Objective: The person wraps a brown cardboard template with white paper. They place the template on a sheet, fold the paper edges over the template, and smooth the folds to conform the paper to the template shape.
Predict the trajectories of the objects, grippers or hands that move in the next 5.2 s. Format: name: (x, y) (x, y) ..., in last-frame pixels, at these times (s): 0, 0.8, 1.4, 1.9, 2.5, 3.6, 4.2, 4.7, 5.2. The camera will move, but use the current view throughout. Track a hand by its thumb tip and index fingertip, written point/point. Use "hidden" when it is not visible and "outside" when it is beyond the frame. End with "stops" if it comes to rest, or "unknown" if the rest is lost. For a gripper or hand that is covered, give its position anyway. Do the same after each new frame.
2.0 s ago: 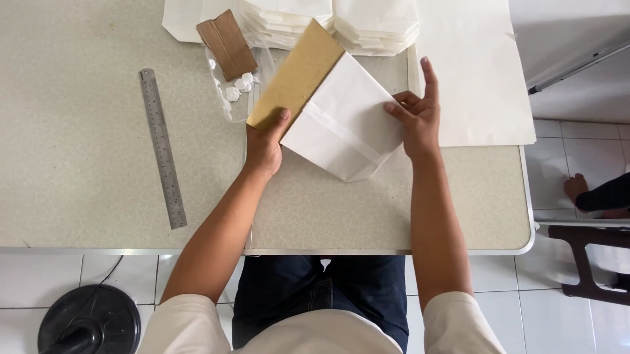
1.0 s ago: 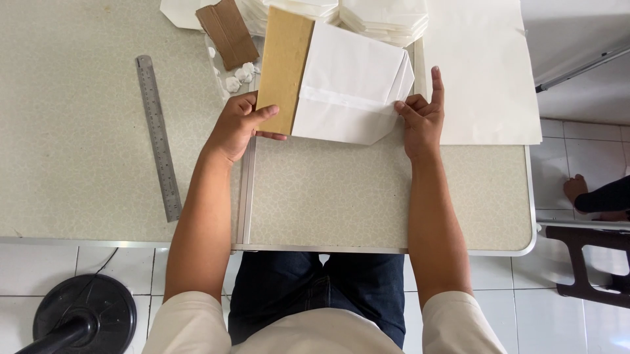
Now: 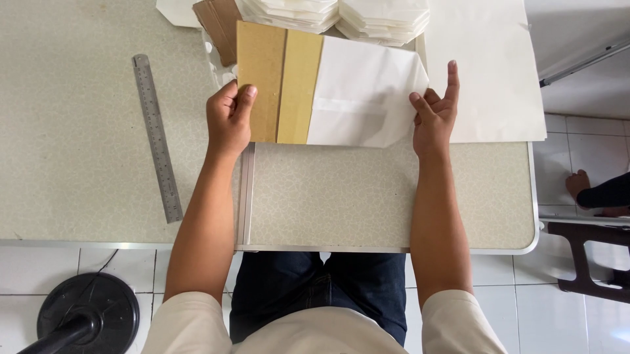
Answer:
brown cardboard template: (300, 87) (296, 69) (340, 175) (334, 150) stops
folded white paper bag: (367, 92) (457, 74) (425, 68) (341, 75) (334, 83) (337, 148) stops
left hand: (252, 88)/(238, 113) (235, 79)/(224, 106) (296, 139)/(302, 115) (329, 131)/(313, 147) (328, 129)/(314, 118) (354, 168)/(357, 128) (359, 191)/(352, 130) (355, 193)/(348, 125) (358, 193)/(349, 124)
right hand: (414, 95)/(454, 64) (489, 95)/(544, 93) (452, 105)/(493, 85) (372, 112)/(407, 73) (367, 111)/(415, 75) (369, 127)/(392, 93) (331, 121)/(347, 83) (341, 62)/(359, 24) (343, 52)/(366, 19)

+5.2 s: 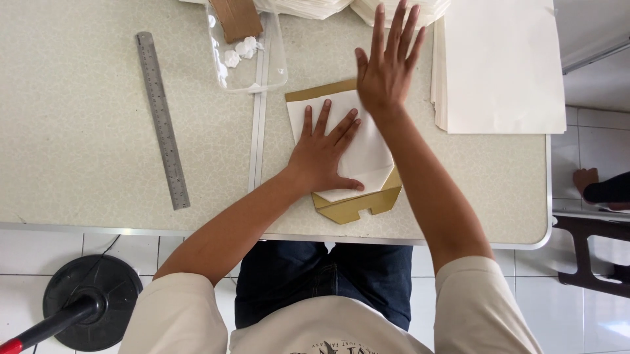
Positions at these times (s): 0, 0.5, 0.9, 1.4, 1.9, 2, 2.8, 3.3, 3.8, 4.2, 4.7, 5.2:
folded white paper bag: (343, 146) (351, 148) (357, 146) (351, 142) (350, 142) (349, 144) (350, 139) (343, 136) (340, 133) (337, 130) (339, 121) (311, 29)
left hand: (365, 192)/(359, 120) (367, 155)/(363, 109) (363, 143)/(342, 98) (351, 154)/(342, 106) (358, 154)/(345, 108) (352, 154)/(338, 106) (341, 184)/(334, 154) (355, 185)/(361, 128) (337, 140)/(321, 96) (323, 102)/(301, 54) (323, 93)/(323, 50) (293, 9)/outside
right hand: (355, 42)/(381, 7) (373, 70)/(401, 42) (362, 67)/(376, 37) (383, 64)/(393, 38) (389, 65)/(394, 42) (371, 65)/(378, 42) (362, 65)/(371, 40) (372, 61)/(383, 37) (382, 58)/(394, 39) (393, 59)/(406, 42) (380, 57)/(393, 33) (374, 75)/(413, 41)

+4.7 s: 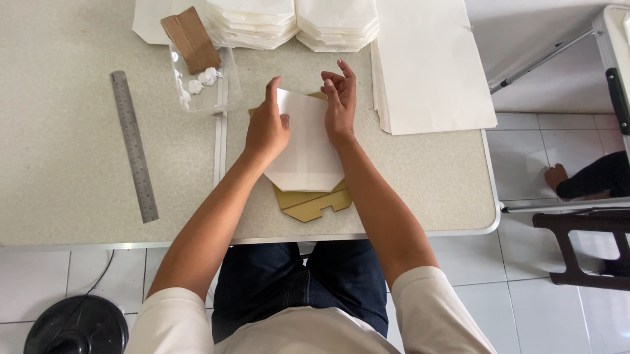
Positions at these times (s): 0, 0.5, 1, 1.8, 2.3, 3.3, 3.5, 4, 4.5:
folded white paper bag: (305, 141) (267, 64) (316, 76) (341, 2) outside (344, 17) stops
left hand: (284, 115)/(279, 80) (241, 47)/(205, 11) (277, 74)/(232, 45) (315, 121)/(315, 94) (316, 120)/(318, 99) (317, 122)/(318, 104) (317, 126)/(303, 108) (330, 141)/(315, 105) (329, 139)/(313, 105)
right hand: (329, 81)/(339, 62) (326, 97)/(355, 66) (371, 90)/(392, 66) (385, 8)/outside (324, 31)/(333, 8) (308, 47)/(322, 15) (320, 80)/(329, 42) (397, 131)/(424, 102) (402, 135)/(422, 114)

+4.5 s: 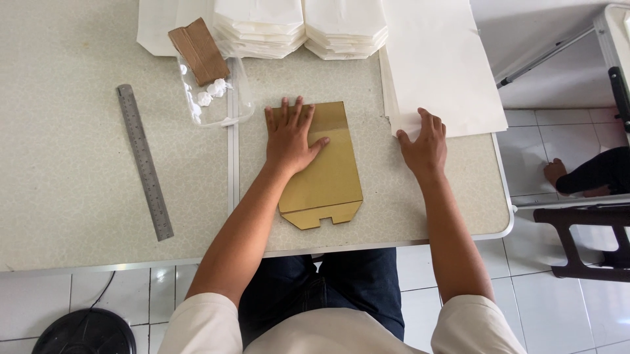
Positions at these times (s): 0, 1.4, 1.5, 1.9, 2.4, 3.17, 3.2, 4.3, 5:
white paper sheet: (441, 62) (441, 62) (441, 62) (441, 62) (441, 74) (442, 72) (441, 72) (369, 170) (345, 158)
left hand: (329, 139)/(313, 106) (318, 134)/(299, 105) (319, 134)/(299, 105) (319, 134)/(299, 106) (319, 135)/(299, 106) (319, 135)/(299, 105) (319, 135)/(299, 105) (332, 147)/(320, 98) (291, 126)/(311, 126)
right hand: (401, 133)/(419, 112) (407, 142)/(420, 121) (409, 142)/(419, 123) (413, 135)/(419, 121) (405, 146)/(418, 119) (434, 124)/(439, 106) (437, 123)/(446, 105) (412, 147)/(421, 131) (428, 69)/(441, 47)

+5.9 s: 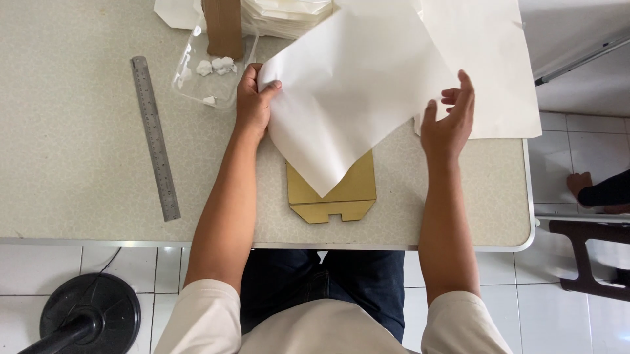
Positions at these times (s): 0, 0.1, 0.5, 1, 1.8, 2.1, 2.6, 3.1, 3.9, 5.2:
brown cardboard template: (331, 172) (331, 172) (331, 172) (327, 169) (508, 124) (557, 102) (380, 124) (354, 130) (350, 126) (348, 127)
white paper sheet: (354, 88) (353, 86) (350, 65) (342, 70) (376, 82) (368, 87) (340, 144) (344, 148) (347, 143) (347, 143)
left hand: (280, 83)/(273, 72) (278, 82)/(270, 71) (281, 84)/(274, 76) (276, 80)/(266, 72) (294, 93)/(295, 79) (288, 94)/(289, 85) (296, 106)/(298, 87) (304, 104)/(297, 81) (323, 141)/(304, 94) (326, 161)/(301, 99)
right hand: (436, 104)/(463, 73) (425, 108)/(464, 73) (367, 139)/(402, 87) (378, 166)/(420, 106) (556, 154)/outside (601, 147)/outside (427, 126)/(472, 76) (395, 127)/(406, 82) (401, 132)/(406, 90) (398, 121)/(407, 79)

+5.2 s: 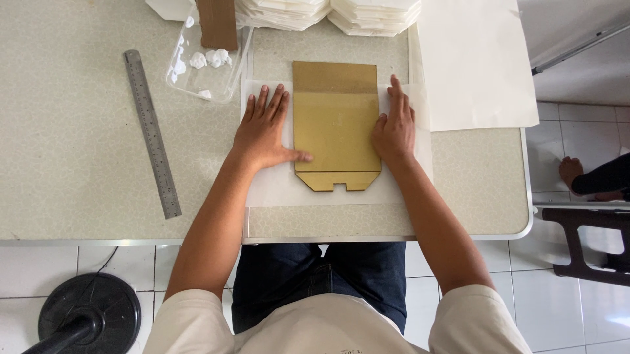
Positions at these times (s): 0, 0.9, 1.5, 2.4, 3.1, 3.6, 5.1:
left hand: (315, 161)/(287, 97) (286, 97)/(290, 104) (276, 102)/(280, 112) (312, 138)/(289, 89) (317, 143)/(286, 88) (311, 169)/(282, 96) (277, 130)/(277, 95)
right hand: (387, 118)/(396, 75) (384, 121)/(396, 77) (384, 121)/(397, 77) (381, 117)/(393, 80) (383, 119)/(389, 86) (381, 116)/(378, 77) (378, 126)/(375, 88)

